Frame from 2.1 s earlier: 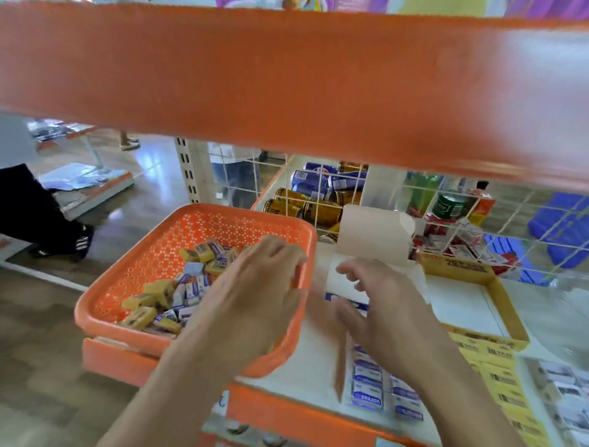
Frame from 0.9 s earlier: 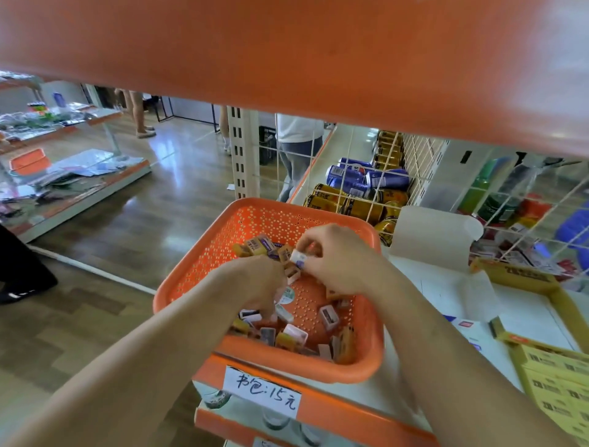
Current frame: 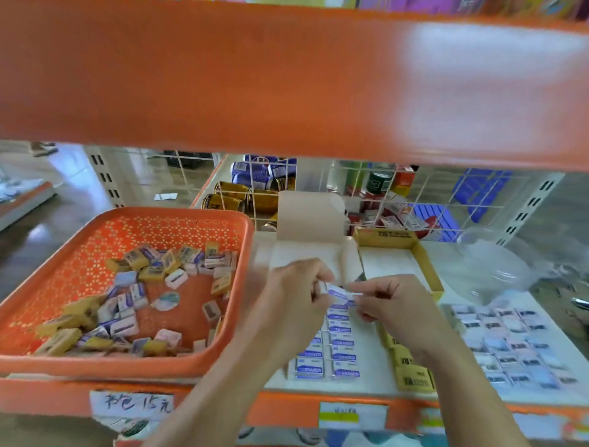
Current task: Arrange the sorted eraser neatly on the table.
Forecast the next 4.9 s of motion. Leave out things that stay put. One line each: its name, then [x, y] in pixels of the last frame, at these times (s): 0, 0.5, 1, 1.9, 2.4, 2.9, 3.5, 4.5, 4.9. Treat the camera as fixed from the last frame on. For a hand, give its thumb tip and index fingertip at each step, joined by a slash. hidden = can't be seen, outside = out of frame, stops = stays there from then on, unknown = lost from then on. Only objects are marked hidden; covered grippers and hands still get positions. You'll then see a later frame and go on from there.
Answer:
white and blue eraser: [323, 288] [307, 298] stops
pink pencil sharpener: [168, 338] [168, 338] [168, 338] [168, 338] [168, 338] [171, 328] [225, 247] [512, 324] [502, 340]
pale blue pencil sharpener: hidden hidden hidden hidden hidden hidden [266, 260] [553, 327] [536, 347]
left hand: [332, 286]/[338, 278] [299, 301]/[306, 286] [296, 298]/[310, 284] [298, 257]/[307, 224] unknown
right hand: [354, 301]/[343, 295] [343, 307]/[339, 300] [337, 297]/[330, 284] [336, 259]/[328, 230] [174, 302]/[169, 294] [201, 309]/[198, 302] [268, 268]/[255, 249] [542, 335]/[544, 318] [523, 350]/[531, 340]

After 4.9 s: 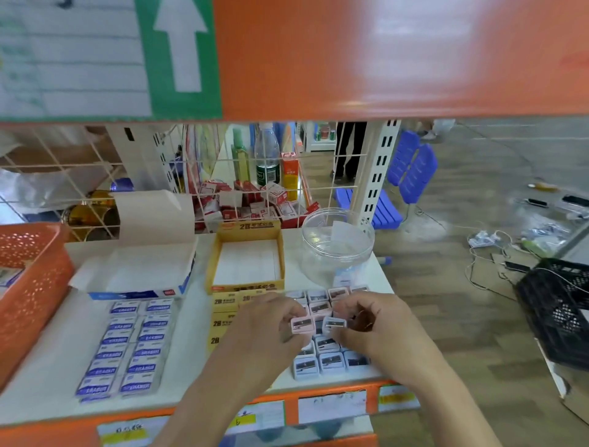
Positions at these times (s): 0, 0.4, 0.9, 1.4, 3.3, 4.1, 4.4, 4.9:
pink pencil sharpener: [302, 324] [302, 329] [301, 328] [291, 314] stops
pale blue pencil sharpener: [335, 325] [329, 329] [324, 325] [320, 325] hidden hidden hidden hidden
yellow 2B eraser: hidden hidden hidden hidden outside outside [44, 299] [182, 318]
yellow 2B eraser: hidden hidden hidden hidden hidden outside [134, 319] [236, 331]
left hand: [314, 328]/[312, 311] [314, 335]/[306, 318] [311, 333]/[297, 326] [294, 318]/[284, 299] outside outside [58, 302]/[50, 272] [185, 334]/[186, 308]
right hand: [327, 331]/[334, 319] [325, 332]/[324, 319] [331, 328]/[315, 310] [319, 316]/[308, 299] outside [2, 325]/outside [155, 319]/[124, 306] [240, 345]/[234, 322]

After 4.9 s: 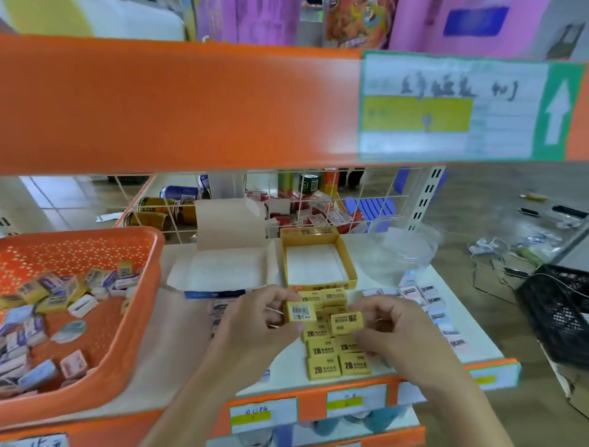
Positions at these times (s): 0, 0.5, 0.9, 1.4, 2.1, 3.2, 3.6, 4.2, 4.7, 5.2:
yellow 2B eraser: [300, 312] [308, 317] [305, 315] [313, 313] [318, 314] [315, 316] [313, 296] [312, 296] hidden hidden
yellow 2B eraser: [347, 323] [349, 315] [339, 324] [336, 312] [340, 308] [340, 308] [337, 293] [336, 293] hidden hidden
left hand: [304, 325]/[303, 302] [311, 329]/[308, 309] [308, 321]/[307, 301] [310, 307]/[308, 304] [311, 297]/[311, 299] [319, 315]/[314, 299] [322, 304]/[315, 278] [321, 303]/[313, 274] [134, 309]/[132, 268] unknown
right hand: [351, 335]/[346, 314] [349, 312]/[339, 298] [329, 317]/[338, 311] [338, 309]/[329, 299] [335, 304]/[335, 295] [344, 306]/[335, 295] [347, 302]/[338, 293] [345, 303]/[329, 290] [158, 294]/[138, 261] [113, 306]/[106, 294]

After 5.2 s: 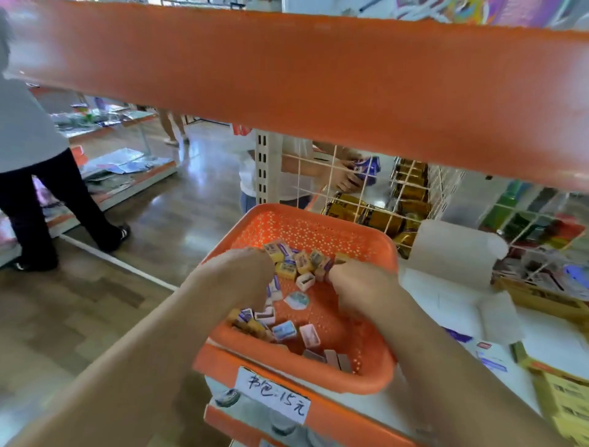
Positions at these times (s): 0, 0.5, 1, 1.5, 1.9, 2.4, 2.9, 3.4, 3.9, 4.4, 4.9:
yellow 2B eraser: hidden hidden [347, 285] outside outside outside outside outside hidden hidden hidden
yellow 2B eraser: hidden [297, 302] [391, 294] outside outside outside outside outside hidden hidden hidden
right hand: [345, 296]/[332, 280] [303, 308]/[300, 289] [381, 314]/[376, 284] outside outside outside outside outside [475, 339]/[459, 303] [309, 264]/[305, 252] [301, 281]/[297, 263]

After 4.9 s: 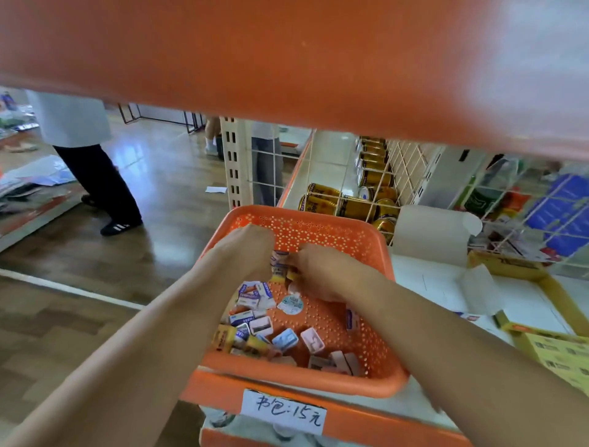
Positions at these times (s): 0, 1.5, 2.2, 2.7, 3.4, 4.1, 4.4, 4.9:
left hand: [265, 270]/[265, 252] outside outside outside outside outside outside outside
right hand: [292, 284]/[284, 265] outside outside outside outside outside outside outside

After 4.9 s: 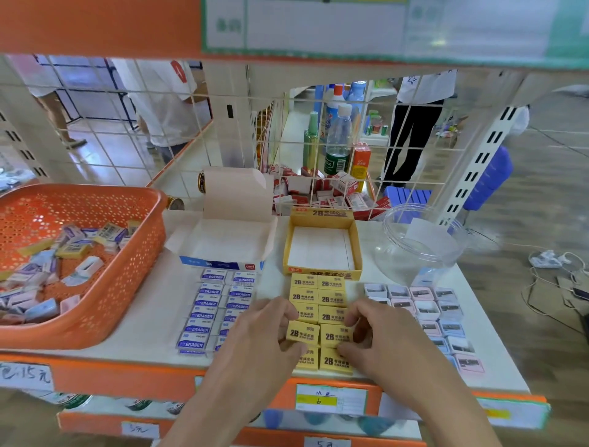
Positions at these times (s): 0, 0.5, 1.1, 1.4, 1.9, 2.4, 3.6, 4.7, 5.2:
white pencil sharpener: [89, 267] [89, 267] [89, 267] [89, 267] [89, 267] hidden [208, 284] [400, 309] [399, 310]
white pencil sharpener: hidden hidden hidden hidden hidden hidden [257, 280] [450, 325] [437, 323]
left hand: [310, 338]/[300, 315] [316, 332]/[301, 314] [306, 324]/[295, 304] [252, 299]/[245, 274] [16, 259]/[31, 245] [71, 266]/[87, 260] [209, 292]/[217, 274] [419, 310]/[424, 287] [417, 310]/[422, 289]
right hand: [333, 341]/[344, 329] [334, 335]/[338, 325] [330, 319]/[337, 307] [256, 273]/[253, 237] [54, 240]/[52, 227] [121, 263]/[122, 248] [256, 293]/[252, 266] [442, 336]/[448, 329] [436, 335]/[447, 323]

